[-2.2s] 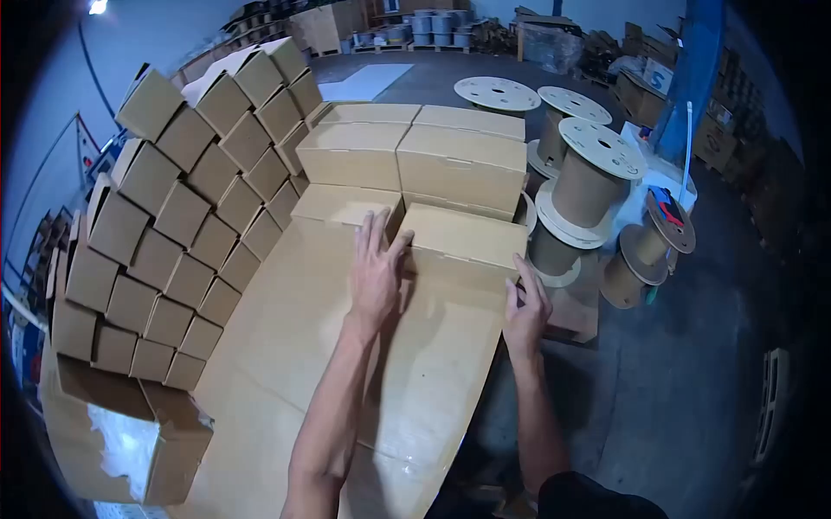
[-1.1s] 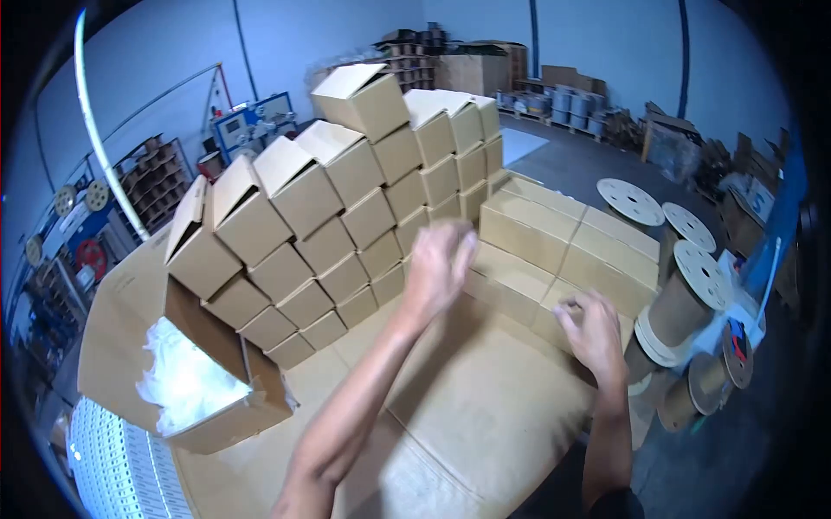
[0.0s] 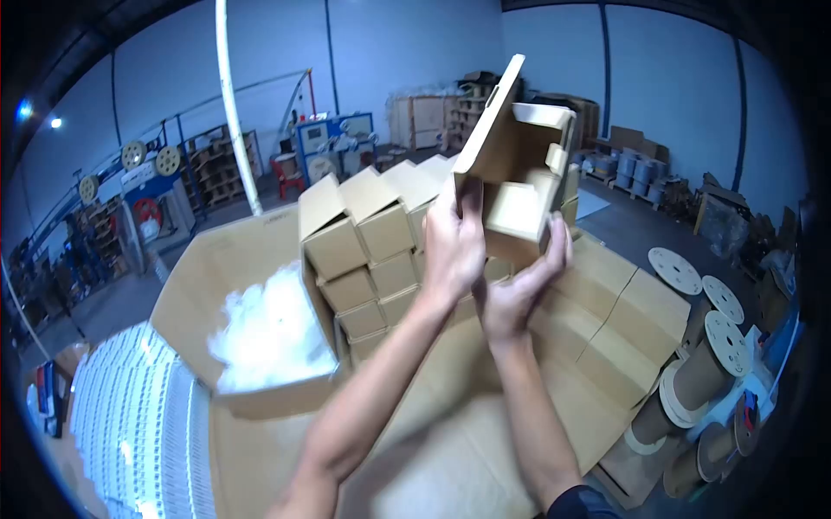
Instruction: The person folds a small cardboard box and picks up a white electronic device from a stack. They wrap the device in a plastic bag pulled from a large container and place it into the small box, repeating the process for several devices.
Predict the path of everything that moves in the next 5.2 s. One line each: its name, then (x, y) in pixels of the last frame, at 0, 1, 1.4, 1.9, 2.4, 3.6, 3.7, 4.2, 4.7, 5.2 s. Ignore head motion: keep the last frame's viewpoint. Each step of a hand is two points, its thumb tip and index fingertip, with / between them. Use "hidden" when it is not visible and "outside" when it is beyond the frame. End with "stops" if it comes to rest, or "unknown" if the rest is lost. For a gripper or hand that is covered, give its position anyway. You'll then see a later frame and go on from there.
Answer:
small open cardboard box: (517, 182) (326, 488) (311, 429) (312, 423) (306, 423) (315, 412) stops
white electronic device: hidden hidden hidden hidden hidden outside outside outside outside (230, 504)
left hand: (477, 183)/(477, 173) (301, 508)/(275, 486) (280, 435)/(257, 417) (261, 438)/(254, 443) (262, 438)/(257, 442) (256, 477)/(236, 469) (238, 513)/(217, 505) outside outside outside/(235, 518)
right hand: (473, 247)/(562, 219) (347, 494)/(349, 467) (327, 423)/(334, 396) (368, 398)/(372, 397) (356, 408)/(334, 385) (335, 418)/(338, 390) (291, 455)/(281, 431) outside/(154, 515) outside/(149, 510) (248, 505)/(239, 499)

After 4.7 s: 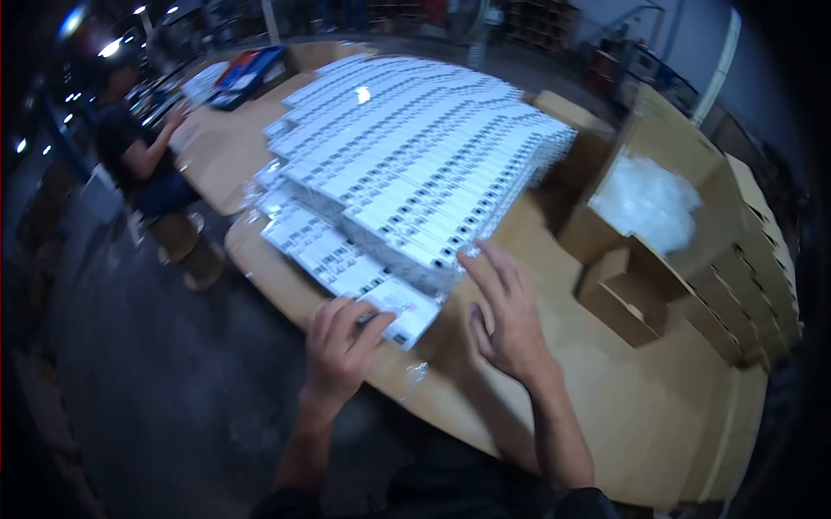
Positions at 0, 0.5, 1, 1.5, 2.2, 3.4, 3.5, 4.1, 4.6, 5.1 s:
white electronic device: (401, 314) (618, 331) (733, 246) (706, 198) (709, 198) (647, 372) (644, 368) (631, 376) (625, 373) (683, 371)
clear plastic bag: hidden hidden hidden (670, 192) (678, 176) (620, 367) (620, 367) (602, 368) (594, 372) (595, 383)
left hand: (375, 337)/(389, 316) (581, 363)/(603, 348) (662, 240)/(660, 224) (667, 181)/(664, 176) (675, 145)/(668, 147) (626, 388)/(611, 368) (627, 397)/(613, 372) (605, 373)/(592, 347) (586, 395)/(577, 355) (584, 405)/(590, 375)
right hand: (479, 309)/(461, 260) (609, 340)/(599, 327) (728, 260)/(725, 246) (676, 201)/(691, 192) (698, 191)/(695, 190) (609, 392)/(617, 379) (616, 380)/(615, 379) (606, 389)/(599, 387) (615, 389)/(592, 392) (670, 389)/(684, 382)

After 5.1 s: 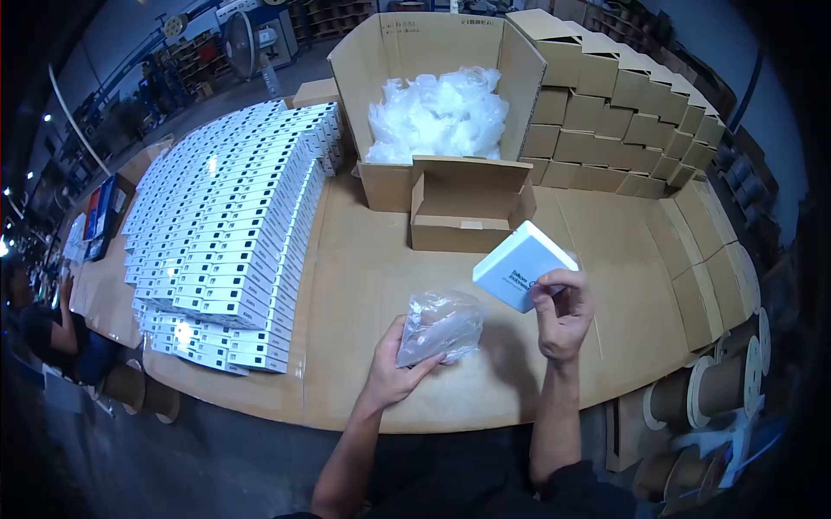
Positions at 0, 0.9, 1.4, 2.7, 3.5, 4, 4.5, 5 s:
white electronic device: (523, 266) (421, 277) (426, 294) (422, 331) (426, 327) (442, 329) (455, 322) (441, 328)
clear plastic bag: (441, 327) (433, 335) (429, 333) (426, 346) (426, 325) (442, 326) (455, 317) (438, 324)
left hand: (443, 354)/(429, 322) (435, 356)/(428, 331) (439, 341)/(416, 311) (391, 322)/(389, 307) (384, 306)/(389, 305) (411, 294)/(417, 296) (443, 320)/(438, 315) (409, 300)/(403, 292)
right hand: (531, 289)/(541, 274) (439, 303)/(432, 289) (438, 278)/(421, 277) (457, 312)/(457, 314) (458, 308)/(454, 310) (476, 304)/(475, 301) (490, 305)/(487, 304) (447, 327)/(450, 312)

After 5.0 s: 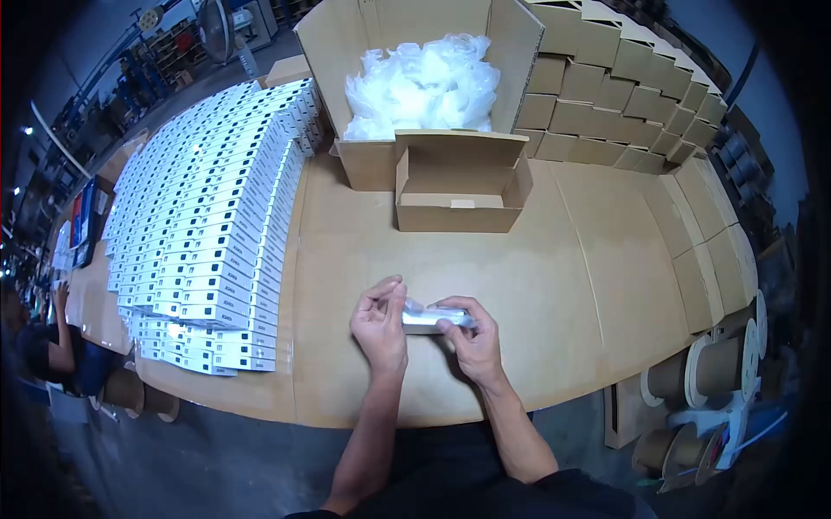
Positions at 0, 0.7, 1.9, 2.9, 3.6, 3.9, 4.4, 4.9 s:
white electronic device: (432, 320) (440, 320) (432, 316) (509, 182) (511, 188) stops
clear plastic bag: (430, 317) (440, 314) (432, 318) (509, 182) (511, 188) stops
white electronic device: hidden hidden hidden hidden (204, 320) (204, 320) (208, 328) (246, 357)
left hand: (397, 290)/(390, 281) (421, 312)/(426, 302) (421, 331)/(424, 308) (421, 250)/(406, 204) (399, 308)/(373, 254) (243, 376)/(206, 351) (211, 357)/(196, 329) (241, 385)/(234, 378)
right hand: (440, 318)/(443, 301) (474, 297)/(483, 283) (448, 325)/(447, 305) (511, 185)/(522, 184) (490, 211)/(511, 176) (305, 313)/(274, 265) (242, 324)/(193, 286) (282, 335)/(250, 283)

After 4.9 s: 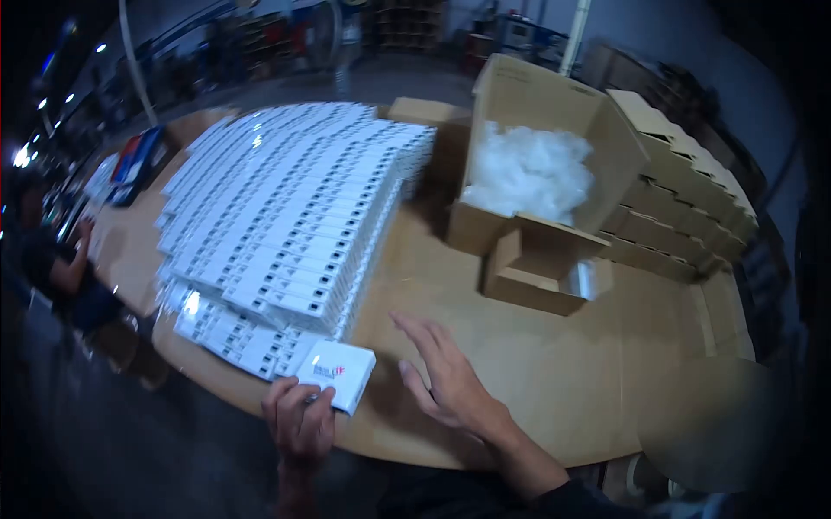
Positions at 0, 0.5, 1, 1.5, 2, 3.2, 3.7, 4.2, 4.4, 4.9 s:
white electronic device: (335, 375) (549, 271) (584, 169) (571, 190) (571, 300) (570, 329) (568, 334) (577, 321) (564, 325) (576, 327)
clear plastic bag: hidden hidden (531, 148) (552, 200) (549, 309) (544, 334) (525, 318) (544, 336) (530, 335) (528, 338)
left hand: (322, 401)/(329, 394) (528, 280)/(537, 254) (525, 151)/(528, 146) (534, 165)/(539, 164) (551, 294)/(551, 294) (540, 285)/(525, 297) (534, 324)/(527, 314) (514, 353)/(515, 335) (521, 340)/(517, 319) (527, 353)/(518, 328)
right hand: (406, 365)/(398, 311) (555, 278)/(542, 274) (577, 174)/(578, 159) (577, 199)/(571, 212) (554, 330)/(558, 321) (575, 343)/(563, 350) (551, 353)/(552, 346) (574, 334)/(561, 337) (556, 341)/(549, 345) (557, 353)/(566, 339)

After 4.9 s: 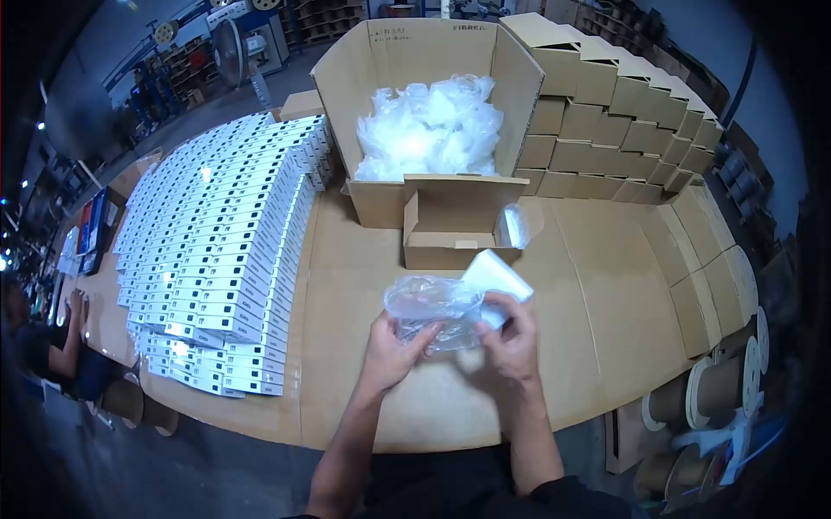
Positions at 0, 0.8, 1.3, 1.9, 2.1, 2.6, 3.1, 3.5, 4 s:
white electronic device: (495, 287) (461, 275) (448, 300) (419, 317) (422, 316) (427, 329) (428, 344) (429, 341) (438, 339)
clear plastic bag: (435, 311) (444, 331) (437, 348) (417, 339) (419, 340) (425, 333) (428, 352) (429, 342) (441, 333)
left hand: (439, 328)/(427, 301) (425, 333)/(423, 311) (408, 316)/(420, 312) (391, 311)/(408, 294) (391, 312)/(402, 298) (390, 311)/(398, 305) (417, 324)/(420, 328) (418, 322)/(423, 326) (424, 319)/(429, 311)
right hand: (470, 322)/(481, 304) (459, 295)/(455, 285) (450, 310)/(443, 301) (455, 336)/(463, 301) (458, 331)/(458, 322) (465, 326)/(462, 324) (448, 337)/(449, 331) (455, 335)/(455, 331) (468, 325)/(478, 325)

